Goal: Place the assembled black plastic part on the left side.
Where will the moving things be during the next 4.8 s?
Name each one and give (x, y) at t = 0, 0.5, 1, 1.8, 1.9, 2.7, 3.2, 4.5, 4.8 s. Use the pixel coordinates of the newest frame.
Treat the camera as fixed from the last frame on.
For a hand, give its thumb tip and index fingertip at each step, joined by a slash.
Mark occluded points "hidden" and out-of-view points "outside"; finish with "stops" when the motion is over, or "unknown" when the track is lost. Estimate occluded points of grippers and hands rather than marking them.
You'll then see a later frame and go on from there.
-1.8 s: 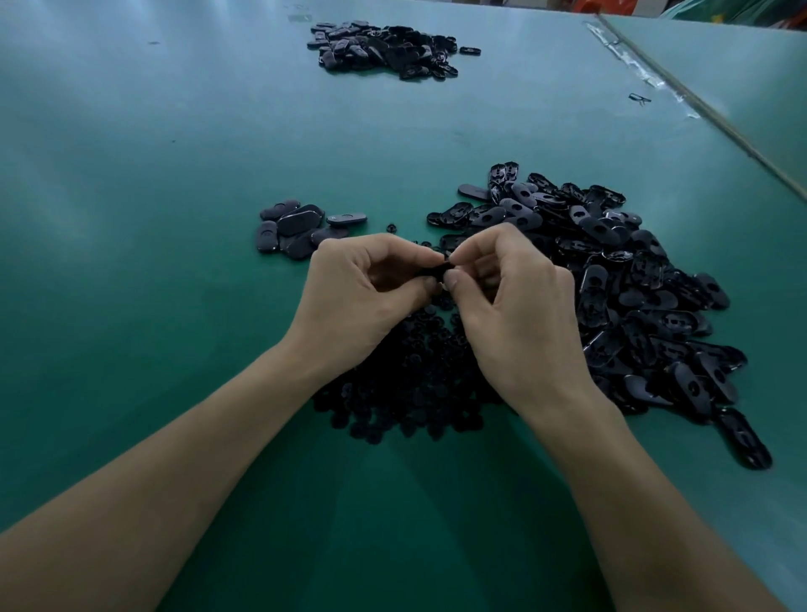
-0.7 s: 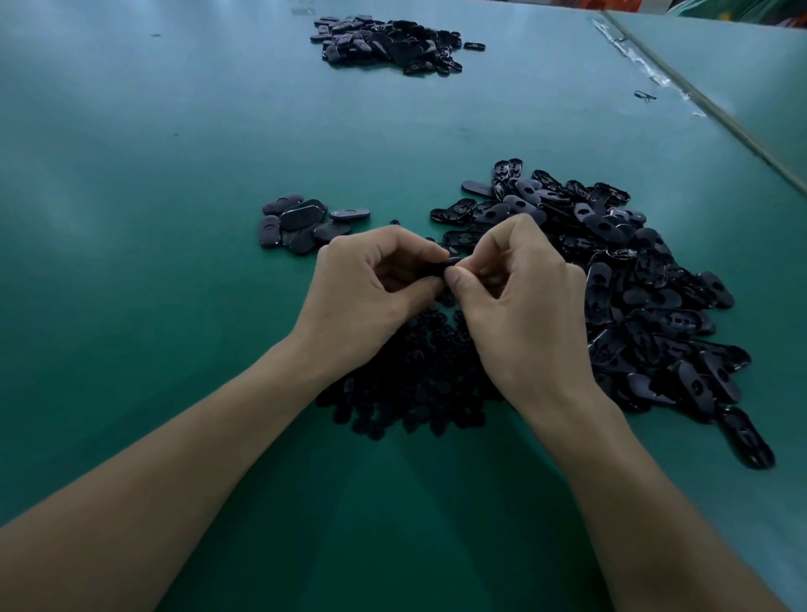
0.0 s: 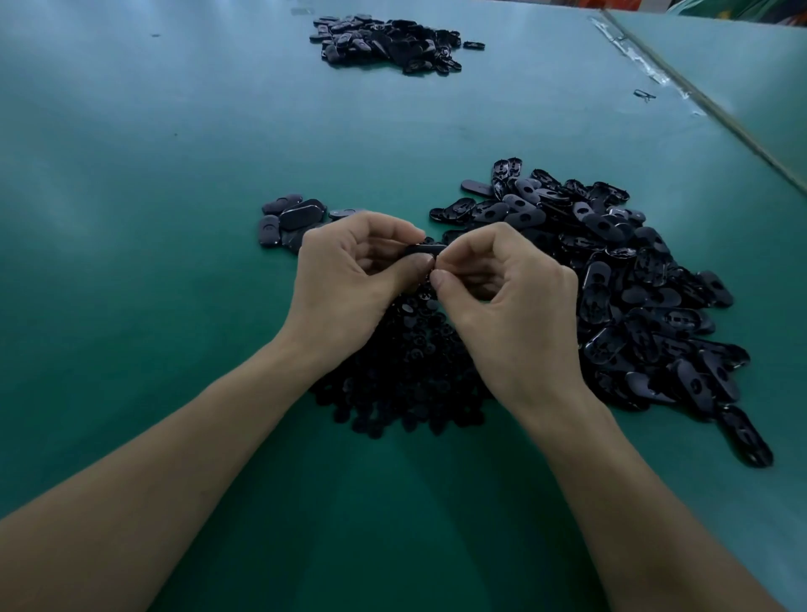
black oval plastic part: (425, 250) (434, 255) (437, 253) (438, 262) (438, 262) (428, 250) (435, 256) stops
left hand: (430, 266)/(422, 240) (432, 274)/(432, 248) (431, 270)/(432, 239) (434, 279)/(442, 255) (433, 281)/(441, 256) (430, 263)/(428, 244) (432, 265)/(435, 246) stops
right hand: (439, 269)/(441, 261) (450, 261)/(461, 262) (452, 259)/(475, 261) (452, 263)/(476, 271) (451, 263)/(478, 271) (442, 263)/(447, 266) (445, 265)/(447, 249) (446, 262)/(446, 255) (443, 261)/(444, 254)

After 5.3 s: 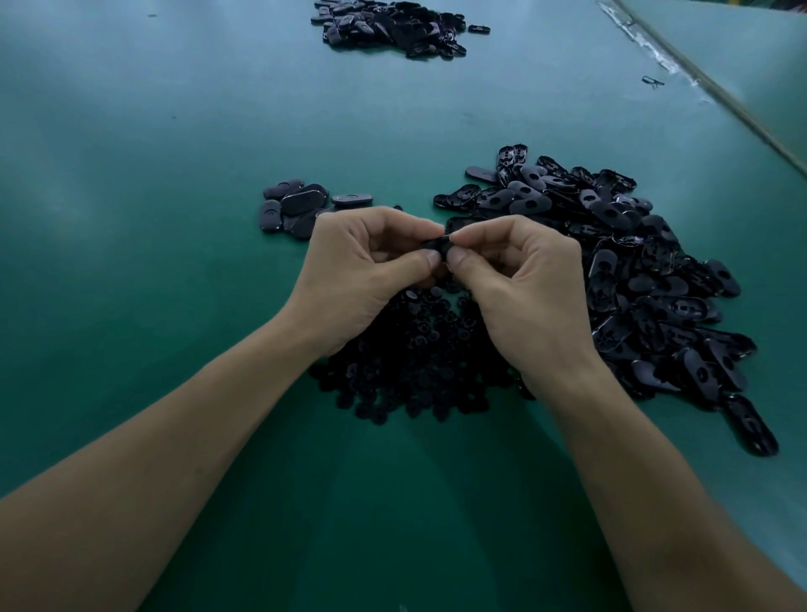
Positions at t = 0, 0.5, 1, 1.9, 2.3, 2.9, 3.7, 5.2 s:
left hand: (433, 262)/(440, 237) (438, 266)/(446, 241) (436, 258)/(435, 236) (429, 253)/(429, 231) (424, 244)/(432, 229) (416, 235)/(434, 219) (430, 249)/(444, 231) (439, 260)/(436, 243)
right hand: (449, 249)/(449, 242) (451, 254)/(456, 247) (445, 258)/(436, 235) (454, 253)/(448, 230) (453, 246)/(449, 235) (456, 238)/(456, 225) (450, 243)/(447, 233) (442, 253)/(446, 246)

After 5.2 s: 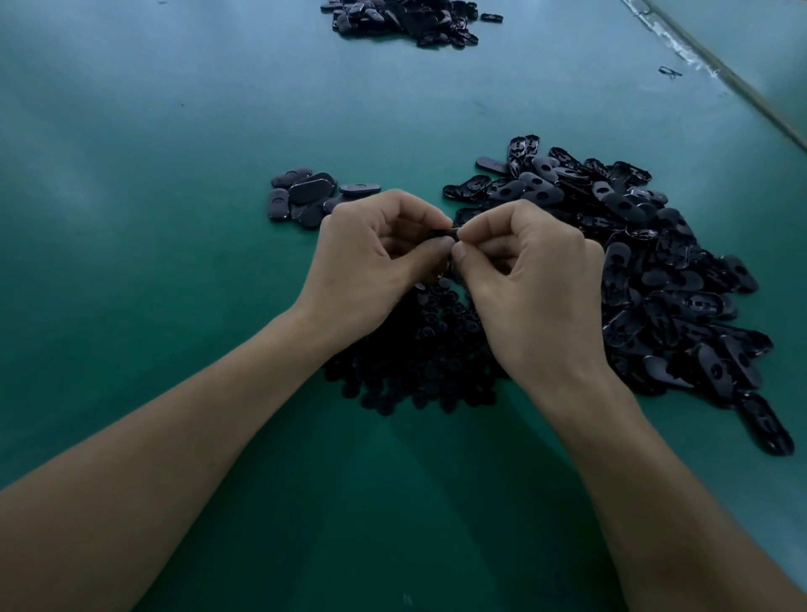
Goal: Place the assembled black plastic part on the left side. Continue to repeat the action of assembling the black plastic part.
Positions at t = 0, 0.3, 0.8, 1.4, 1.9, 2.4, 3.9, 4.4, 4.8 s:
black oval plastic part: (445, 235) (448, 231) (451, 235) (450, 241) (369, 177) (336, 180) stops
black oval plastic part: hidden hidden hidden hidden hidden hidden (530, 236) (457, 230) (456, 211)
left hand: (448, 250)/(445, 232) (443, 244)/(446, 220) (446, 250)/(450, 230) (445, 253)/(445, 235) (371, 195)/(364, 169) (376, 202)/(320, 164) (436, 227)/(438, 215) (443, 227)/(444, 215) (450, 226)/(447, 201)
right hand: (451, 242)/(455, 234) (454, 239)/(461, 221) (457, 246)/(463, 230) (457, 245)/(460, 231) (521, 244)/(529, 209) (510, 245)/(535, 235) (524, 234)/(518, 224) (460, 241)/(468, 213) (468, 235)/(468, 225)

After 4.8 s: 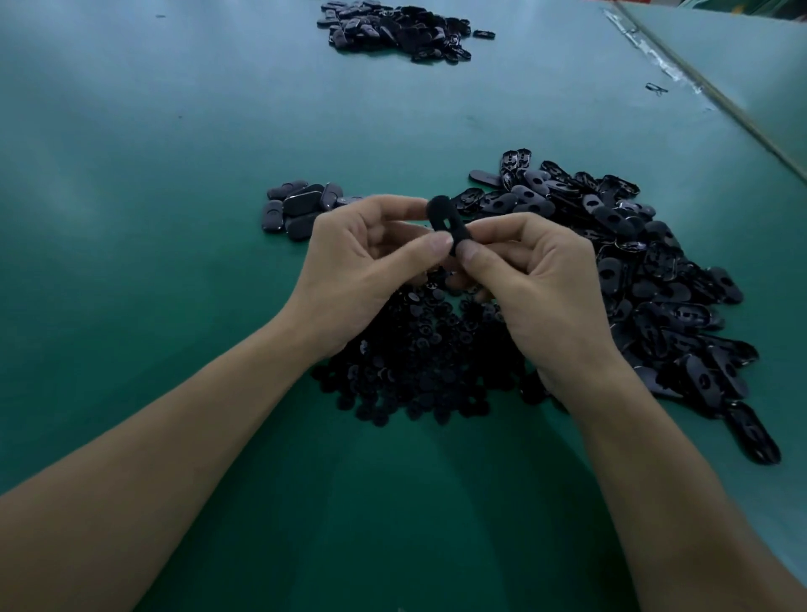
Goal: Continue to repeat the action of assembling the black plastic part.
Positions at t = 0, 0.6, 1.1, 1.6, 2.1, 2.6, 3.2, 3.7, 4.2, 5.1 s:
black oval plastic part: (449, 225) (419, 208) (436, 229) (439, 234) (439, 234) (444, 242) (443, 254) (433, 240) (439, 245) (441, 246)
left hand: (443, 239)/(440, 215) (409, 220)/(427, 190) (422, 233)/(430, 214) (423, 239)/(430, 218) (424, 241)/(430, 220) (434, 251)/(441, 228) (441, 269)/(454, 237) (435, 255)/(439, 233) (440, 258)/(441, 232) (439, 260)/(439, 235)
right hand: (460, 248)/(461, 238) (426, 298)/(435, 296) (469, 245)/(469, 245) (474, 236)/(465, 228) (472, 238)/(467, 220) (464, 245)/(460, 231) (454, 257)/(457, 250) (449, 256)/(443, 241) (453, 254)/(451, 235) (451, 252)/(449, 247)

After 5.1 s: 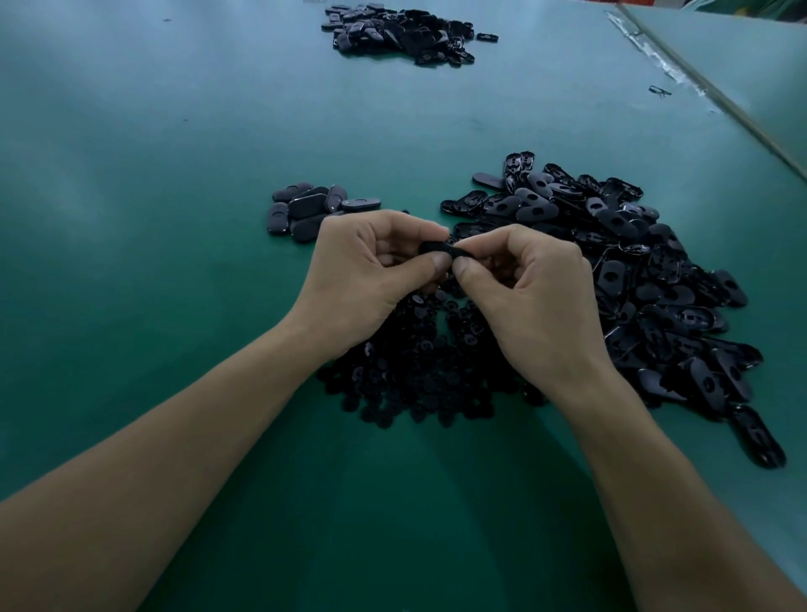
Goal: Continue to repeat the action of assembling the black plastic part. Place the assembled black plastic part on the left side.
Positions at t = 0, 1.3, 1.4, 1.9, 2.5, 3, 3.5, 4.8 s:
black oval plastic part: (445, 250) hidden hidden (340, 195) stops
black oval plastic part: hidden (533, 278) (534, 275) (481, 264) (445, 244) (441, 237) (439, 220) (436, 228)
left hand: (443, 264)/(444, 239) (377, 213)/(348, 172) (388, 217)/(385, 193) (445, 234)/(450, 242) (429, 237)/(441, 218) (447, 251)/(435, 223) (424, 225)/(428, 220) (423, 233)/(430, 217)
right hand: (455, 256)/(454, 251) (501, 270)/(523, 266) (498, 264)/(516, 262) (441, 254)/(445, 256) (444, 257)/(452, 244) (462, 250)/(457, 233) (430, 294)/(439, 273) (443, 281)/(439, 270)

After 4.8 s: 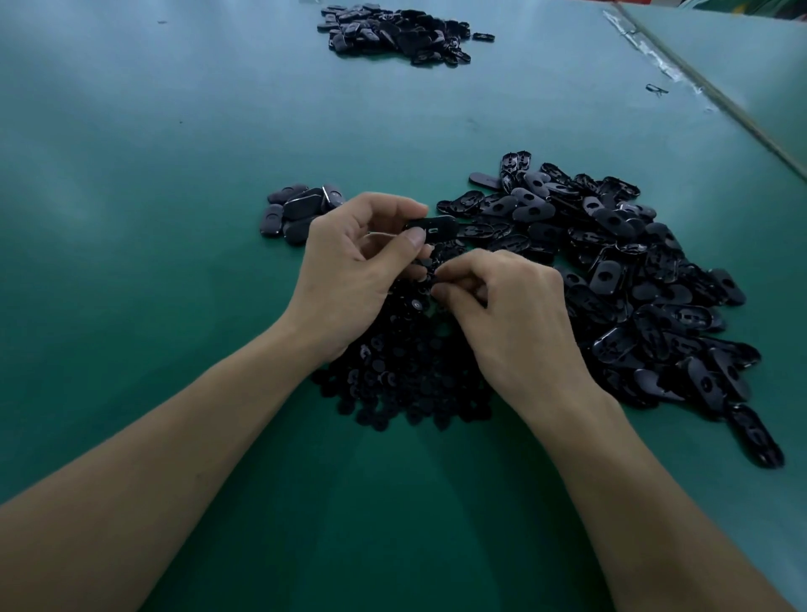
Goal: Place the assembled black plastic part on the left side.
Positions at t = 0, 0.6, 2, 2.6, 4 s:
black oval plastic part: (431, 230) (438, 236) (440, 253) (434, 245) (438, 255)
left hand: (418, 234)/(424, 218) (422, 242)/(429, 223) (444, 266)/(448, 242) (434, 250)/(441, 226) (437, 268)/(440, 247)
right hand: (438, 283)/(435, 271) (464, 252)/(454, 241) (456, 257)/(458, 255) (450, 254)/(454, 222) (453, 262)/(449, 251)

